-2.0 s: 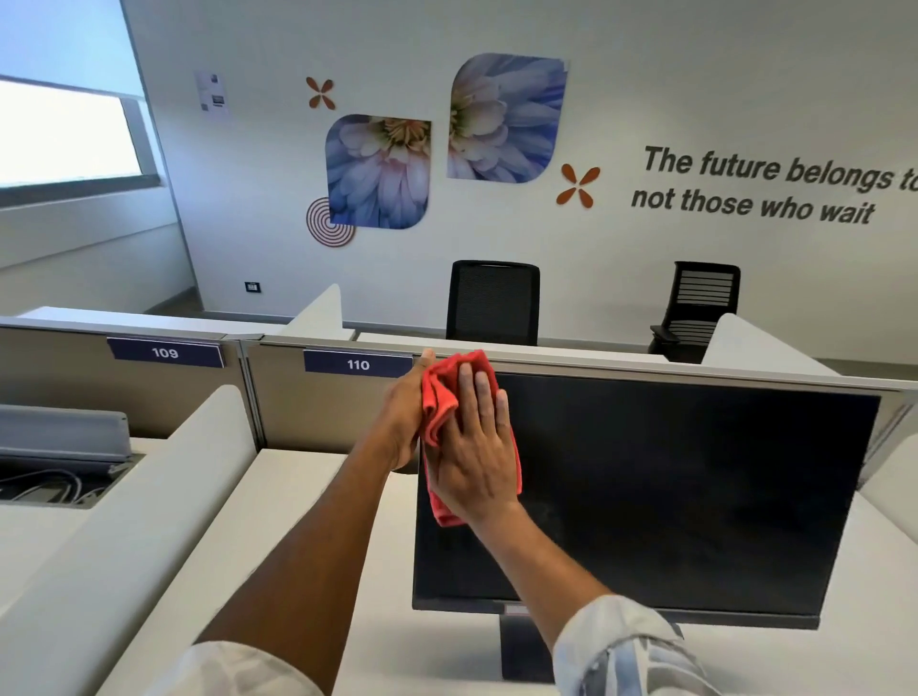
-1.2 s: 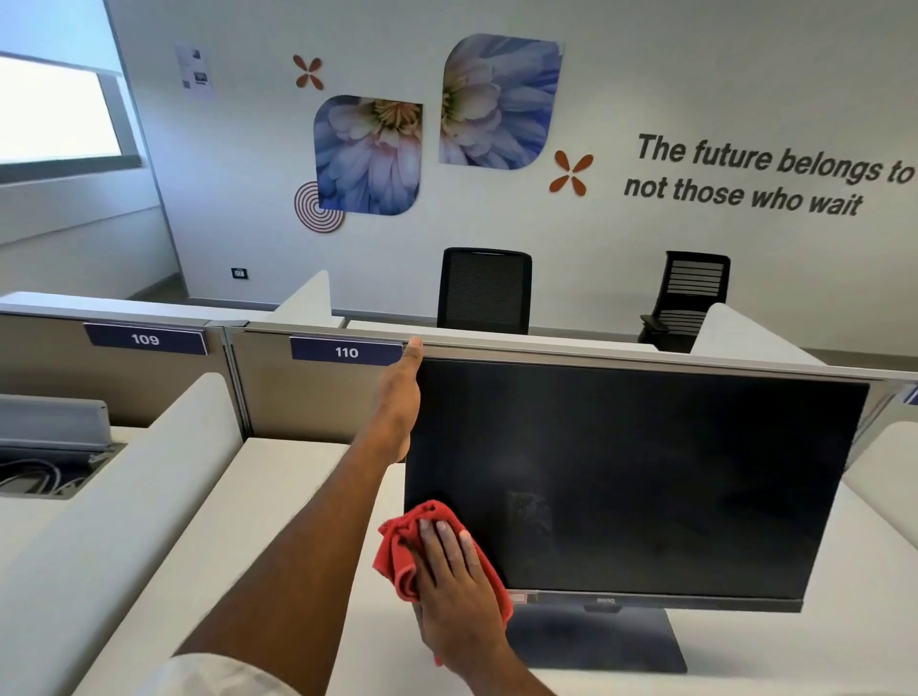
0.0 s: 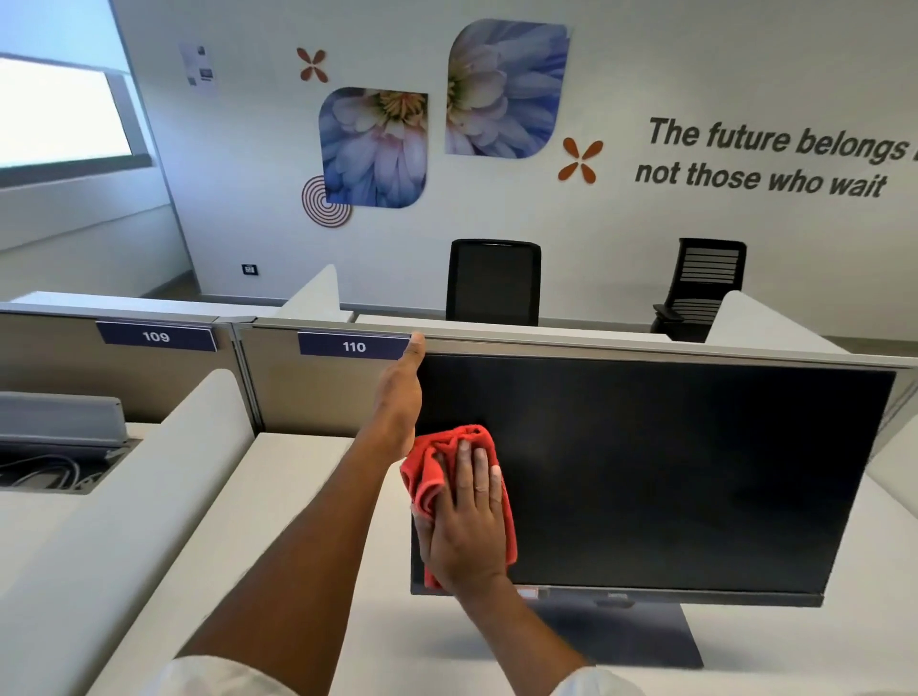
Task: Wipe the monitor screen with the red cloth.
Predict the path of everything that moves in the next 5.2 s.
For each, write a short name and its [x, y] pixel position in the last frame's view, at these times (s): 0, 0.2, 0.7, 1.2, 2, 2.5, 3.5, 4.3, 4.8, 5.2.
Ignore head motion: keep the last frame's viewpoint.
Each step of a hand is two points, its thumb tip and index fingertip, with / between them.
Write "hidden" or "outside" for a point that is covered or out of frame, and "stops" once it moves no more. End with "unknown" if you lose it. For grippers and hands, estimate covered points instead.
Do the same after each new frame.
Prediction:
red cloth: [456, 492] [459, 435] [454, 596] [450, 601] [480, 608] [581, 607] [629, 530] [456, 585] [625, 590] [529, 600]
right hand: [417, 500]/[446, 448] [415, 443]/[434, 389] [436, 647]/[429, 582] [429, 652]/[428, 582] [460, 661]/[453, 593] [581, 644]/[568, 600] [600, 519]/[640, 490] [439, 611]/[427, 564] [604, 603]/[630, 578] [513, 631]/[519, 583]

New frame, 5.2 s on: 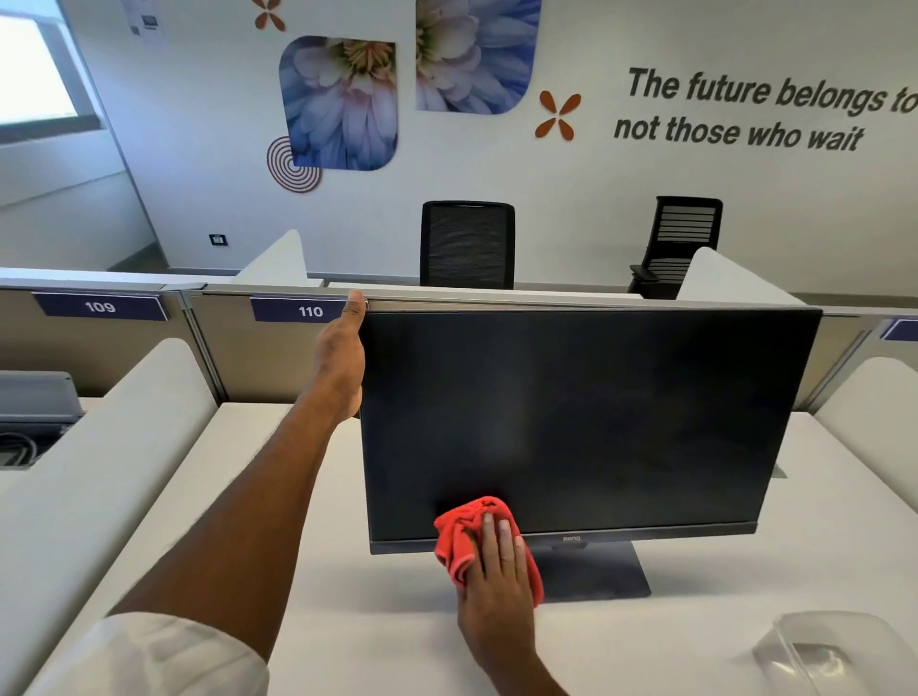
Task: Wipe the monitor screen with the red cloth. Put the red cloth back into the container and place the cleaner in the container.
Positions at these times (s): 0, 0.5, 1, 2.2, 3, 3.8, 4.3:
red cloth: [483, 548] [561, 547] [573, 572] [662, 621] [893, 648] outside outside
left hand: [356, 289]/[372, 308] [356, 289]/[372, 309] [409, 364]/[384, 348] [655, 591]/[623, 568] [861, 610]/[760, 529] [838, 648]/[824, 650] [812, 639]/[794, 636]
right hand: [467, 576]/[474, 533] [508, 547]/[573, 509] [580, 549]/[593, 523] [686, 593]/[668, 570] outside/[895, 600] outside outside

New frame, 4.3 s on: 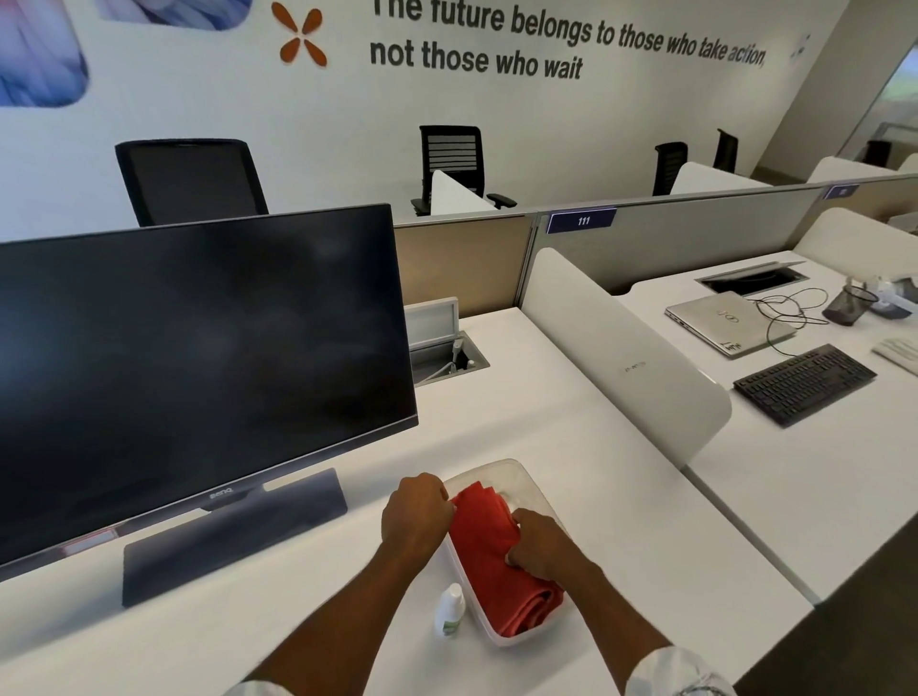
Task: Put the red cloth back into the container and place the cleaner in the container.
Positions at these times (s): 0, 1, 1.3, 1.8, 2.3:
small white cleaner bottle: [449, 610] [432, 579] [464, 495] [516, 473] [512, 469]
left hand: [454, 498]/[446, 500] [449, 591]/[442, 566] [480, 500]/[475, 487] [508, 479]/[498, 446] [512, 464]/[511, 461]
right hand: [509, 555]/[511, 528] [434, 566]/[426, 561] [473, 475]/[459, 467] [529, 452]/[520, 447] [520, 453]/[513, 449]

